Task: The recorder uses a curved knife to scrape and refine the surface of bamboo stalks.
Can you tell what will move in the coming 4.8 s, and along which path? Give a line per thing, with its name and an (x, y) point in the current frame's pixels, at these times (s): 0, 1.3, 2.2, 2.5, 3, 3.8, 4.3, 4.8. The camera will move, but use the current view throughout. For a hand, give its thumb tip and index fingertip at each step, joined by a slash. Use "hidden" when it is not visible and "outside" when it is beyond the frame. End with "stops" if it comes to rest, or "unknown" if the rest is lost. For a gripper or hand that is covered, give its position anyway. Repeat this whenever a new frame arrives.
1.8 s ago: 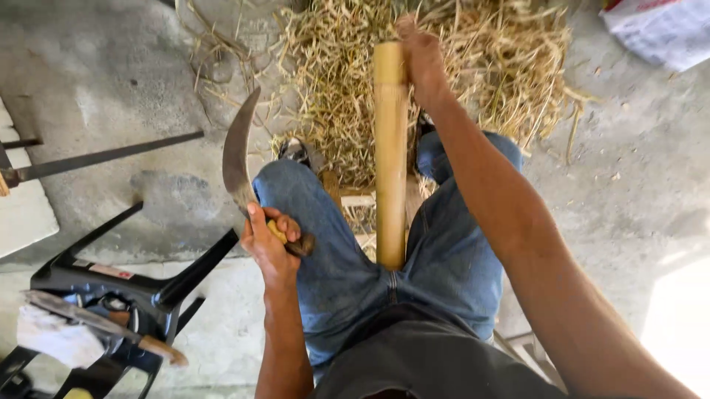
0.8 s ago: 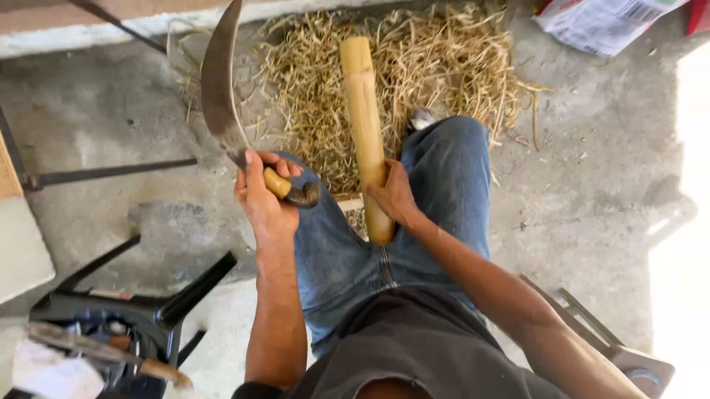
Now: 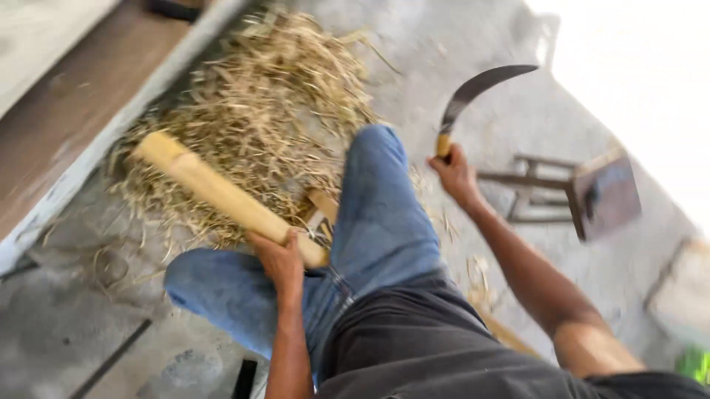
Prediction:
curved knife with wooden handle: (459, 102) hidden hidden hidden hidden (596, 202) stops
straight scraped bamboo pole: (238, 206) (236, 222) (226, 238) (269, 262) (255, 268) (289, 266) (286, 269) (283, 256)
left hand: (292, 232)/(245, 235) (236, 385)/(225, 394) outside outside outside (347, 305)/(337, 304) outside outside
right hand: (428, 158)/(441, 156) (555, 163)/(567, 148) (241, 279)/(244, 245) (249, 279)/(251, 245) (240, 281)/(247, 244) (301, 303)/(315, 271) (294, 300)/(312, 277) (299, 295)/(317, 269)

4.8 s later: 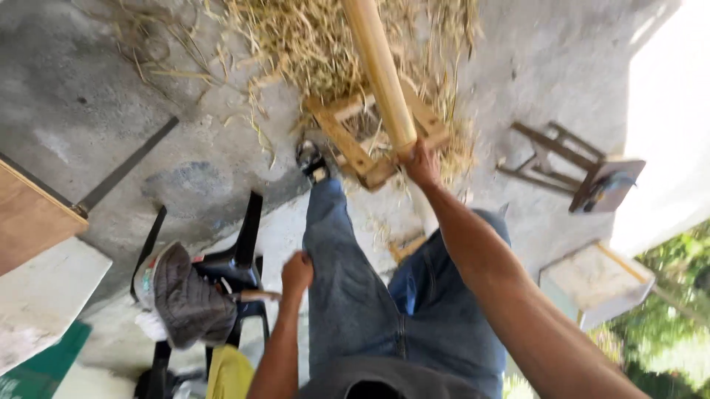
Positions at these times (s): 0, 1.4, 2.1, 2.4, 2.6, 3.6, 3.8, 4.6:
straight scraped bamboo pole: (394, 116) (420, 203) (461, 261) (506, 270) (578, 259) outside outside outside
left hand: (306, 255)/(306, 256) (443, 208)/(425, 207) (470, 237)/(453, 231) (531, 265)/(515, 255) (595, 270)/(577, 263) (689, 124)/(672, 126) outside outside
right hand: (395, 158)/(416, 141) (455, 267)/(463, 254) (489, 384)/(485, 352) (507, 382)/(507, 352) (569, 372)/(555, 344) outside/(689, 219) outside outside

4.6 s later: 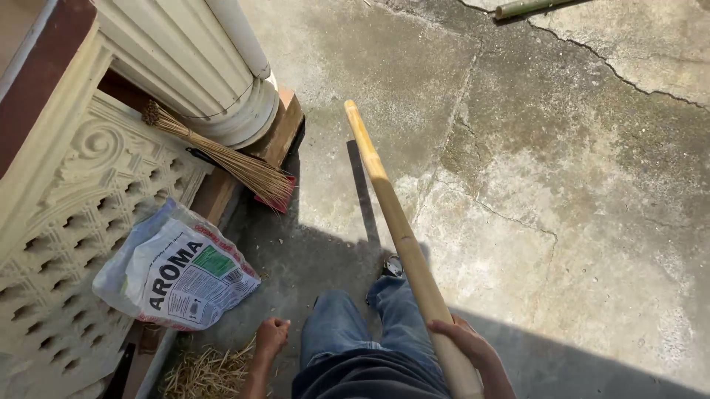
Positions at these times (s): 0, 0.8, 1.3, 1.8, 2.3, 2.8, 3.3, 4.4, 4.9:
straight scraped bamboo pole: (408, 253) (406, 39) outside outside outside outside outside outside outside
left hand: (289, 314)/(288, 320) (330, 36)/(323, 40) outside outside outside outside outside outside unknown
right hand: (430, 323)/(439, 320) (420, 32)/(431, 49) outside outside outside outside outside outside outside

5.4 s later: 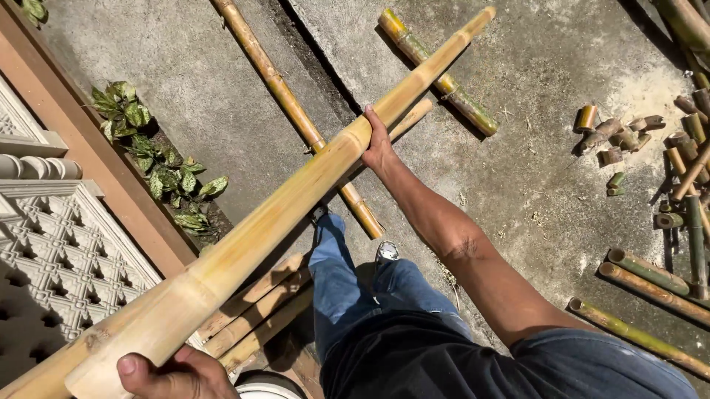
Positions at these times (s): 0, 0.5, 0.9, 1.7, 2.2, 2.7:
straight scraped bamboo pole: (305, 186) (312, 74) (291, 76) (269, 38) stops
crooked scraped bamboo pole: (261, 277) (261, 277) (330, 191) (336, 194) (347, 110) (361, 30)
right hand: (370, 112)/(358, 123) (277, 71)/(275, 84) (335, 155)/(355, 161) (334, 142)/(337, 152) (373, 76)/(375, 84) outside

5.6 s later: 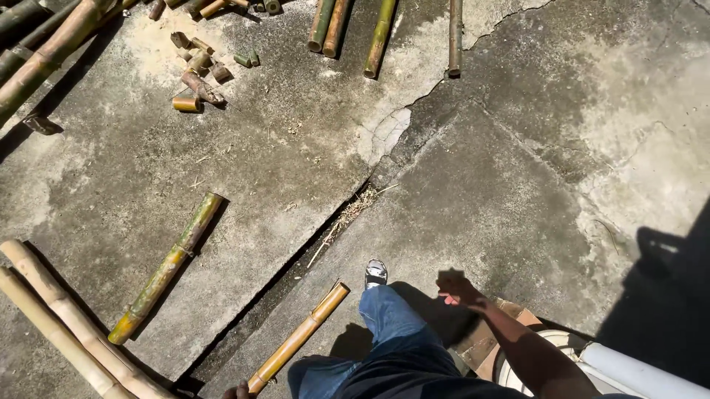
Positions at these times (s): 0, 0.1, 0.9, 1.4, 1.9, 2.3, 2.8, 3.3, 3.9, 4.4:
thick green and orange bamboo pole: (322, 22) (322, 22) (322, 22) (322, 22) (322, 22) (322, 22) (322, 22) (323, 3) outside outside
left hand: (256, 383)/(246, 367) (247, 295)/(257, 316) outside outside (260, 77)/(257, 89) outside outside (315, 27)/(314, 38) outside outside
right hand: (437, 284)/(439, 285) (474, 249)/(478, 261) (420, 183)/(421, 191) (400, 119)/(400, 127) (443, 43)/(440, 51) outside (392, 12)/(410, 16) (394, 6)/outside outside outside

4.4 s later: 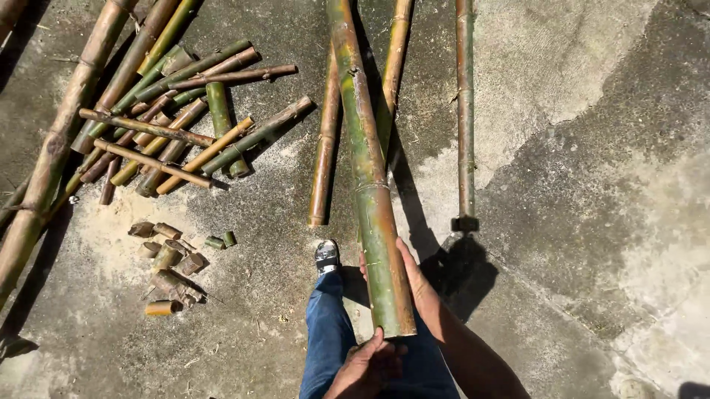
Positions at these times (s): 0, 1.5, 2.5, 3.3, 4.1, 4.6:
thick green and orange bamboo pole: (365, 155) (364, 209) (596, 253) outside outside outside
left hand: (379, 335)/(386, 345) (376, 152)/(386, 164) outside outside outside outside
right hand: (407, 234)/(367, 246) outside outside outside outside outside

